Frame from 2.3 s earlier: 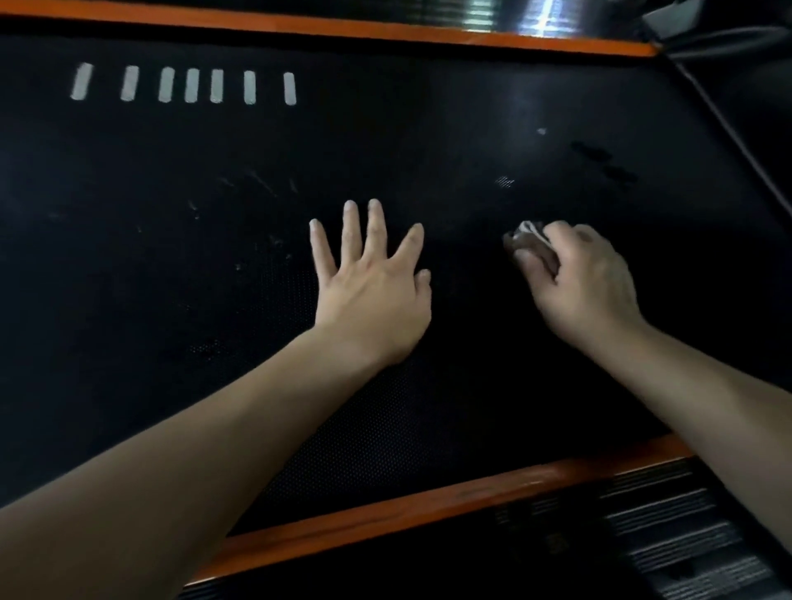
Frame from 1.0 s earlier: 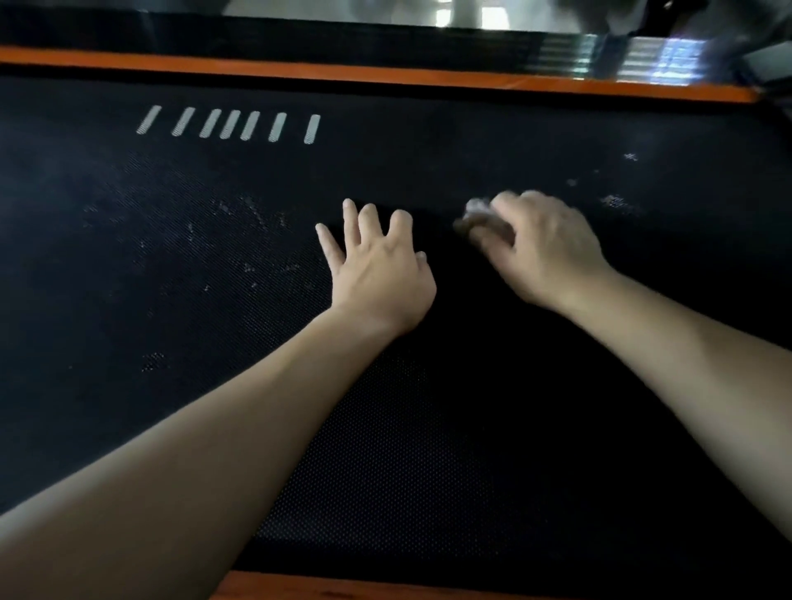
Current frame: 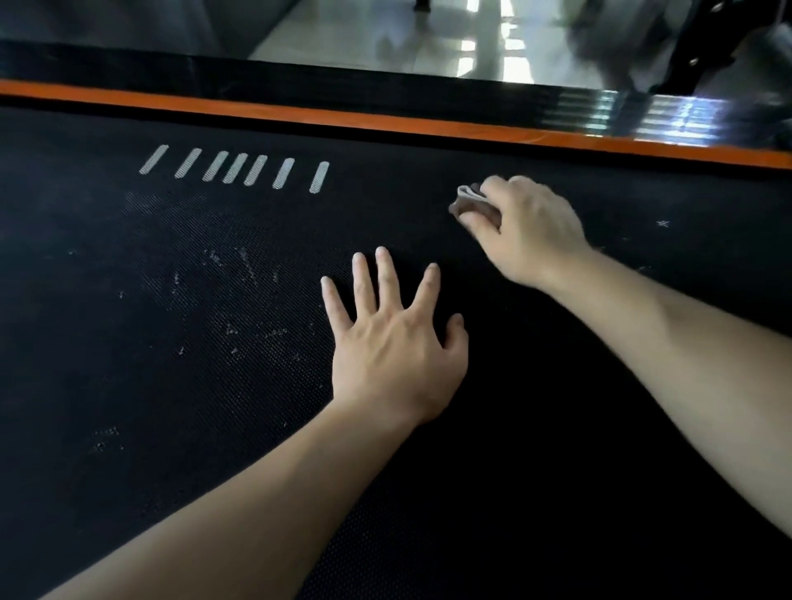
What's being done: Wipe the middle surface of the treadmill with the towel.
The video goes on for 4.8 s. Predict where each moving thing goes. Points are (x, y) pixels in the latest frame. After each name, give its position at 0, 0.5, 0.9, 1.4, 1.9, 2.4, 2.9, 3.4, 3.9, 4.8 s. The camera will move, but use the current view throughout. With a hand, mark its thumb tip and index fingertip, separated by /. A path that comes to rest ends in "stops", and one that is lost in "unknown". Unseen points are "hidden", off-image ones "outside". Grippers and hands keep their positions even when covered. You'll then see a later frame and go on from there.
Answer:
folded brown towel with white edging: (474, 204) (518, 146) (574, 147) (546, 214) (637, 240) (629, 302) (613, 464) (724, 445) (743, 425) (701, 320)
left hand: (459, 312)/(433, 257) (458, 313)/(432, 256) (458, 313)/(432, 257) (457, 314)/(431, 261) (464, 319)/(434, 267) (522, 378)/(503, 317) (520, 381)/(501, 316) (527, 382)/(503, 317) (536, 375)/(523, 320) (590, 363)/(565, 304)
right hand: (465, 215)/(486, 213) (511, 145)/(529, 147) (563, 150)/(583, 156) (535, 226)/(558, 228) (616, 245)/(640, 256) (617, 310)/(649, 316) (591, 479)/(640, 490) (697, 447)/(749, 470) (731, 431)/(768, 444) (683, 330)/(714, 330)

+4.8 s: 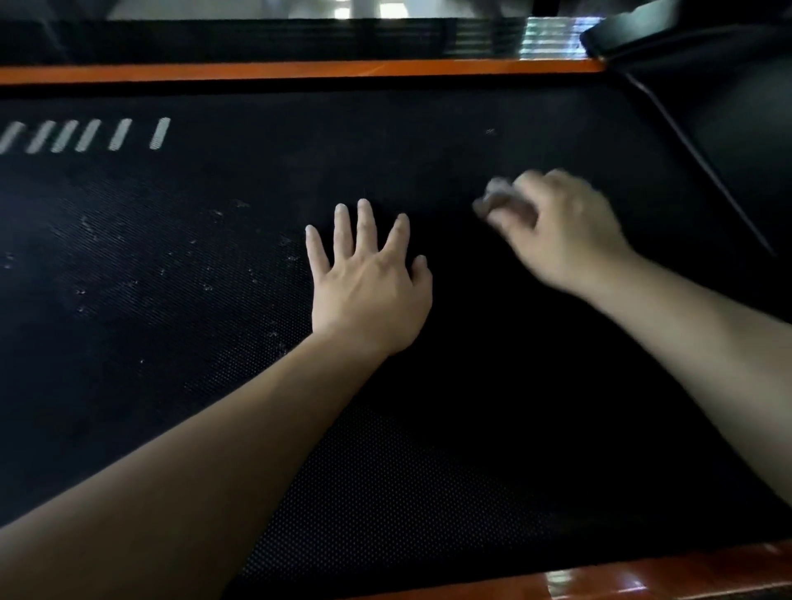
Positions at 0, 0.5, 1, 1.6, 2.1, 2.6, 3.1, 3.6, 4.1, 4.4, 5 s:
folded brown towel with white edging: (505, 202) (514, 134) (443, 141) (452, 84) (501, 92) (530, 107) (546, 196) (617, 194) (612, 300) (664, 244) (614, 176)
left hand: (420, 254)/(400, 210) (434, 214)/(413, 181) (438, 216)/(414, 177) (441, 213)/(415, 172) (469, 209)/(441, 169) (472, 210)/(442, 171) (487, 222)/(474, 181) (487, 228)/(471, 182) (514, 258)/(488, 214) stops
right hand: (490, 212)/(519, 210) (501, 144)/(523, 139) (434, 155)/(457, 151) (445, 86)/(466, 90) (491, 105)/(509, 104) (517, 117)/(540, 116) (534, 208)/(562, 214) (598, 201)/(629, 206) (594, 301)/(633, 318) (646, 249)/(679, 256) (594, 187)/(623, 189)

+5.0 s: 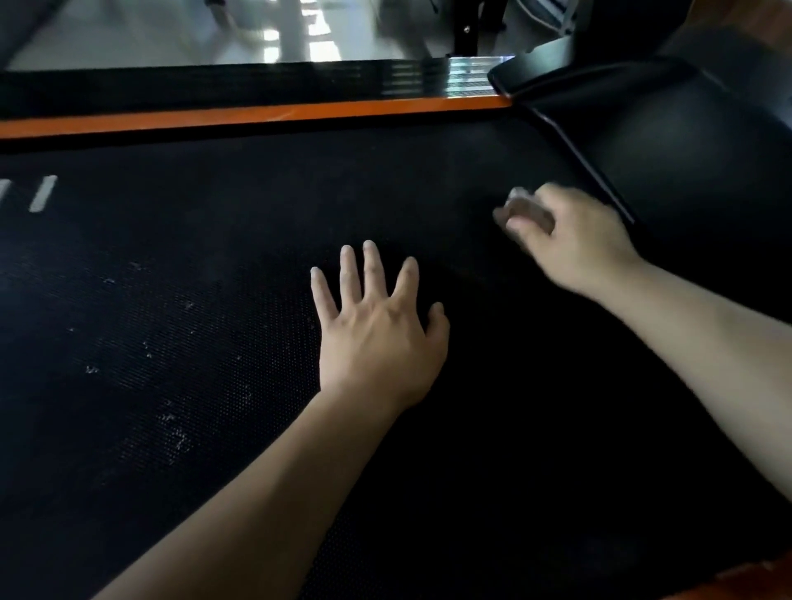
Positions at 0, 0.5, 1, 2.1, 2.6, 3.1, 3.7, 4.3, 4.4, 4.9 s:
folded brown towel with white edging: (523, 210) (502, 160) (480, 140) (545, 180) (485, 152) (546, 194) (597, 278) (626, 391) (640, 376) (737, 383)
left hand: (439, 300)/(409, 253) (456, 251)/(424, 231) (457, 258)/(426, 231) (455, 257)/(423, 232) (457, 258)/(425, 236) (456, 262)/(426, 242) (468, 404)/(441, 331) (466, 415)/(438, 338) stops
right hand: (507, 221)/(534, 221) (486, 172)/(508, 170) (473, 150)/(489, 149) (540, 188)/(546, 185) (478, 162)/(498, 165) (538, 207)/(557, 207) (588, 295)/(607, 285) (605, 414)/(629, 401) (625, 397)/(645, 378) (723, 396)/(754, 400)

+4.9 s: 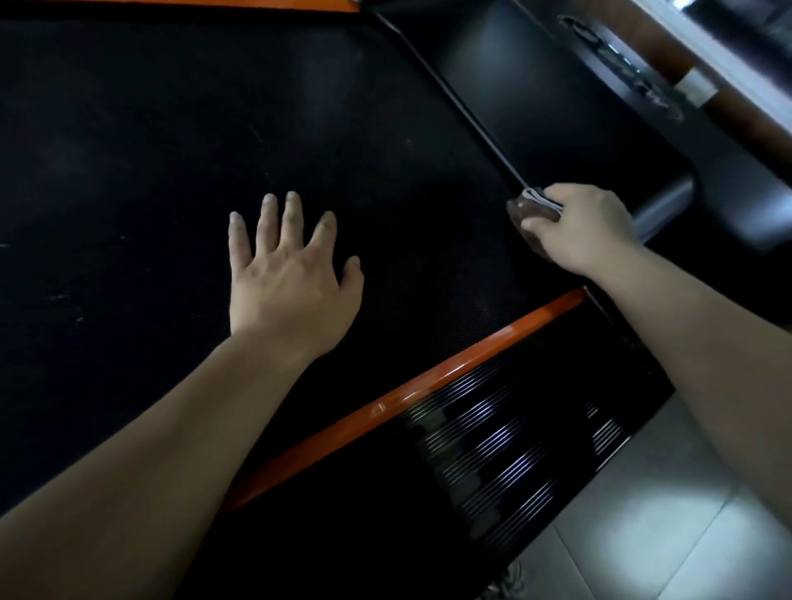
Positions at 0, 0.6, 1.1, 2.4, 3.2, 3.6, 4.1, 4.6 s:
folded brown towel with white edging: (532, 212) (489, 208) (365, 258) (343, 276) (156, 339) (201, 365) (138, 390) outside
left hand: (353, 254)/(323, 207) (283, 325)/(268, 259) (268, 341)/(250, 273) (182, 366)/(147, 287) (83, 396)/(45, 309) (65, 406)/(39, 311) outside outside
right hand: (525, 222)/(542, 222) (478, 212)/(500, 219) (353, 278)/(383, 275) (332, 288)/(358, 277) (149, 371)/(187, 350) (191, 391)/(229, 374) (124, 406)/(177, 399) outside/(40, 415)

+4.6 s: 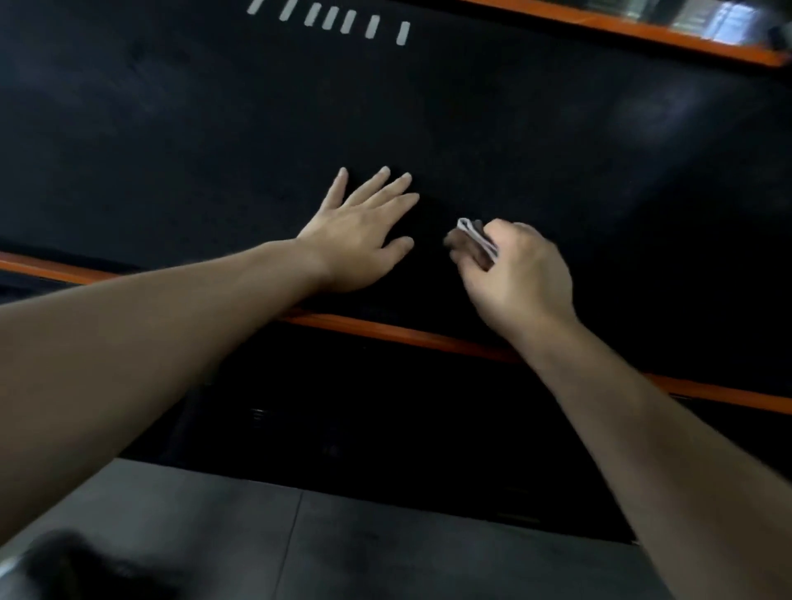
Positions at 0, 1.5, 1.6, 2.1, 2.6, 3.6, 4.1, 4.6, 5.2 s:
folded brown towel with white edging: (470, 242) (373, 231) (306, 220) (280, 194) (368, 240) (194, 168) (25, 163) outside (2, 74)
left hand: (409, 238)/(415, 190) (259, 227)/(296, 175) (232, 221)/(269, 169) (153, 197)/(190, 148) (160, 204)/(190, 153) (33, 189)/(80, 142) outside outside outside
right hand: (457, 247)/(482, 258) (358, 234)/(372, 253) (295, 222)/(314, 239) (260, 202)/(294, 212) (345, 240)/(373, 259) (175, 167)/(209, 183) (6, 173)/(44, 184) outside/(1, 166) outside/(24, 88)

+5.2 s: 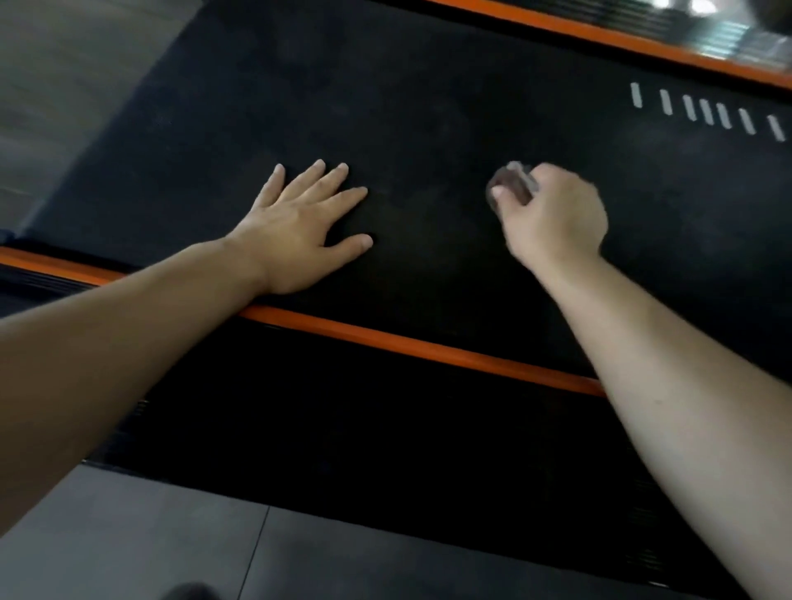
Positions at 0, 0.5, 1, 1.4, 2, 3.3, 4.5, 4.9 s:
folded brown towel with white edging: (511, 186) (438, 174) (424, 235) (529, 271) (461, 266) (271, 139) (94, 177) (323, 221)
left hand: (367, 236)/(362, 185) (360, 229)/(352, 180) (357, 230)/(350, 181) (369, 232)/(354, 183) (362, 238)/(357, 181) (153, 185)/(153, 126) (106, 138)/(117, 133) (143, 155)/(130, 124)
right hand: (496, 183)/(521, 197) (420, 182)/(452, 192) (406, 242)/(443, 253) (511, 273)/(544, 287) (442, 266)/(475, 280) (254, 140)/(290, 149) (61, 188)/(121, 188) (300, 226)/(338, 242)

